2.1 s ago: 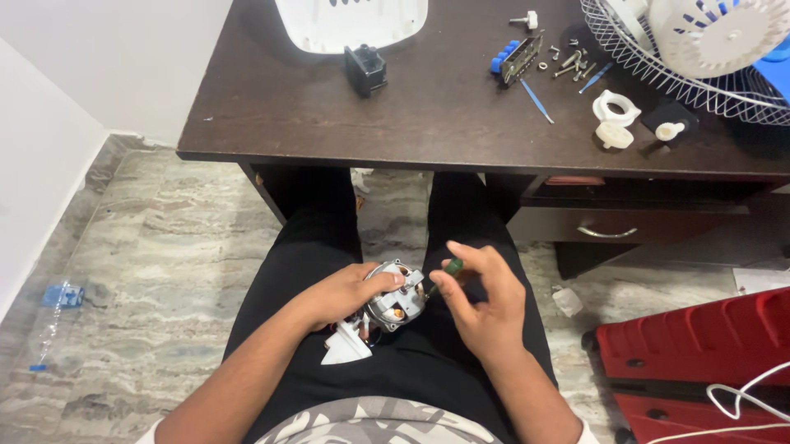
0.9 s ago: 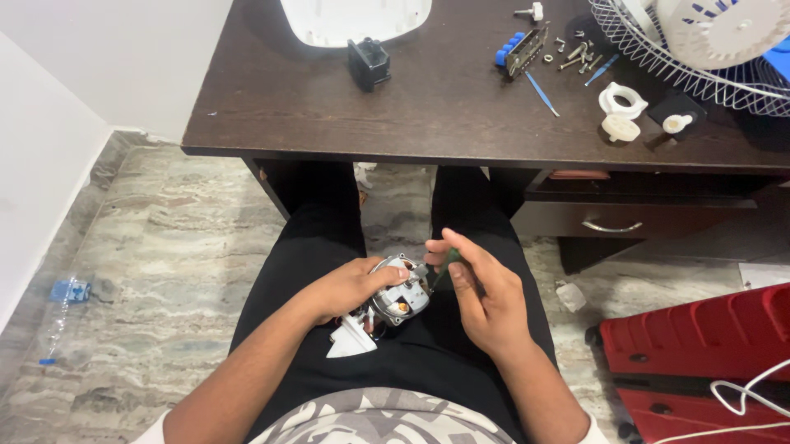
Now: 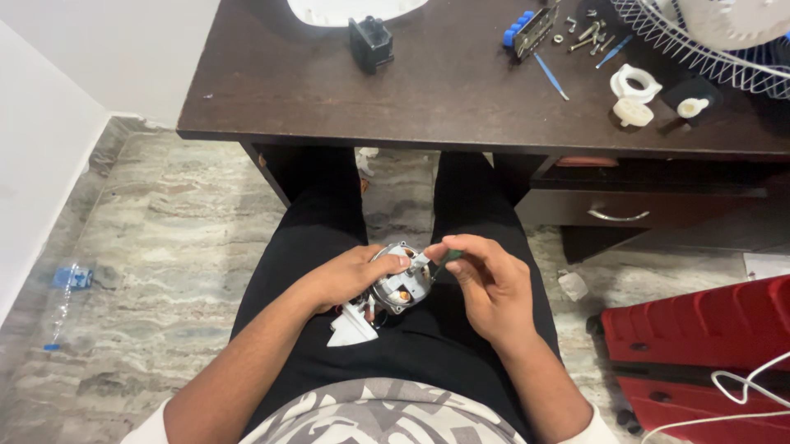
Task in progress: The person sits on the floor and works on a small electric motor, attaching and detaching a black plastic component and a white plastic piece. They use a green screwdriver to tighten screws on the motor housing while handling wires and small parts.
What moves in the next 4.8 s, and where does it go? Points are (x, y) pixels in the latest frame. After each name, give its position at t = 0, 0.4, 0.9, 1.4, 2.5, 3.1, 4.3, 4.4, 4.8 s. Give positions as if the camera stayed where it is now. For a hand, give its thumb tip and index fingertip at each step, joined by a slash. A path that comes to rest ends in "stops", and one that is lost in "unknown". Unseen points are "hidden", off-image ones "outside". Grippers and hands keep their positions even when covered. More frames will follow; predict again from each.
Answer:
green screwdriver: (446, 261) (457, 255) (453, 254) (454, 261) (461, 255) (454, 258) stops
right hand: (452, 260)/(450, 240) (446, 255)/(465, 227) (450, 250)/(461, 226) (461, 261)/(458, 225) (450, 247)/(476, 232) (453, 252)/(461, 225) (445, 262)/(453, 229) (440, 259)/(455, 230) (453, 259)/(459, 219)

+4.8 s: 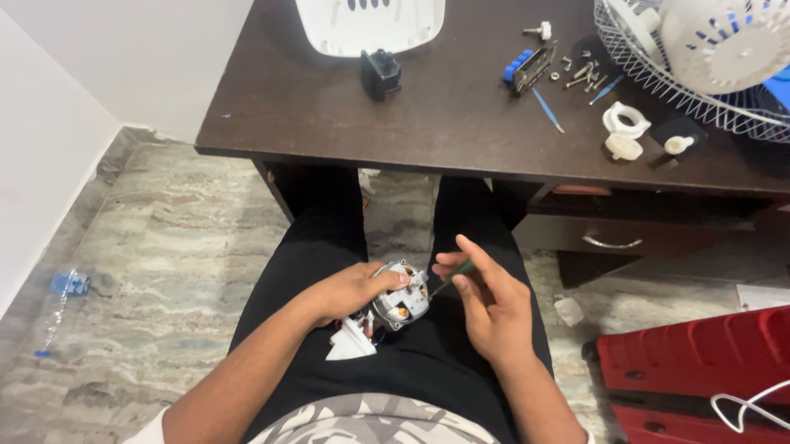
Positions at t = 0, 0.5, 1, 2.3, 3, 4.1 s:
green screwdriver: (452, 276) (444, 279) (452, 274) (459, 278) (447, 276) (470, 277)
right hand: (452, 276)/(459, 237) (447, 273)/(450, 238) (452, 266)/(474, 247) (459, 267)/(471, 248) (442, 279)/(444, 253) (465, 271)/(486, 251)

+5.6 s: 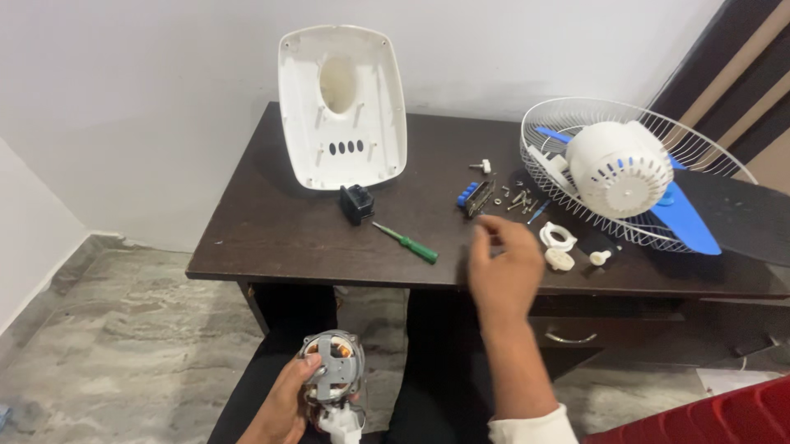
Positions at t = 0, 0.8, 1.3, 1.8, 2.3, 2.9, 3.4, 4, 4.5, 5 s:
small electric motor with white plastic bracket: (332, 369) (313, 349) (325, 352) (350, 365) (351, 376) (344, 373) stops
metal screw: hidden hidden (520, 207) (380, 298) (349, 342) (345, 353) (340, 345) (341, 345) hidden hidden
left hand: (315, 357)/(341, 352) (288, 329)/(324, 332) (310, 338)/(336, 336) (345, 365)/(345, 351) (359, 384)/(347, 361) (358, 377)/(351, 359) (356, 375)/(357, 360) (356, 373)/(353, 355) (359, 369)/(355, 346) (362, 382)/(348, 333)
right hand: (478, 228)/(483, 218) (514, 212)/(505, 211) (509, 203)/(513, 201) (390, 305)/(392, 289) (357, 348)/(359, 337) (351, 353)/(354, 347) (348, 352)/(350, 344) (348, 352)/(349, 345) (352, 348)/(347, 337) (356, 348)/(359, 335)

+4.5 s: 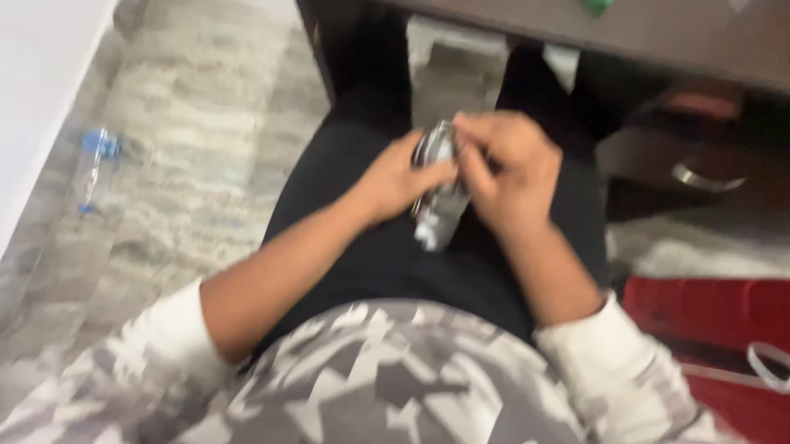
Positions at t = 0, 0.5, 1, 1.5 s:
small electric motor with white plastic bracket: (438, 164) (446, 167) (454, 177) (463, 187)
left hand: (454, 171)/(449, 144) (457, 186)/(444, 127) (474, 196)/(443, 128) (473, 218)/(455, 135)
right hand: (462, 140)/(460, 123) (468, 141)/(477, 125) (469, 154)/(468, 144) (476, 171)/(472, 154)

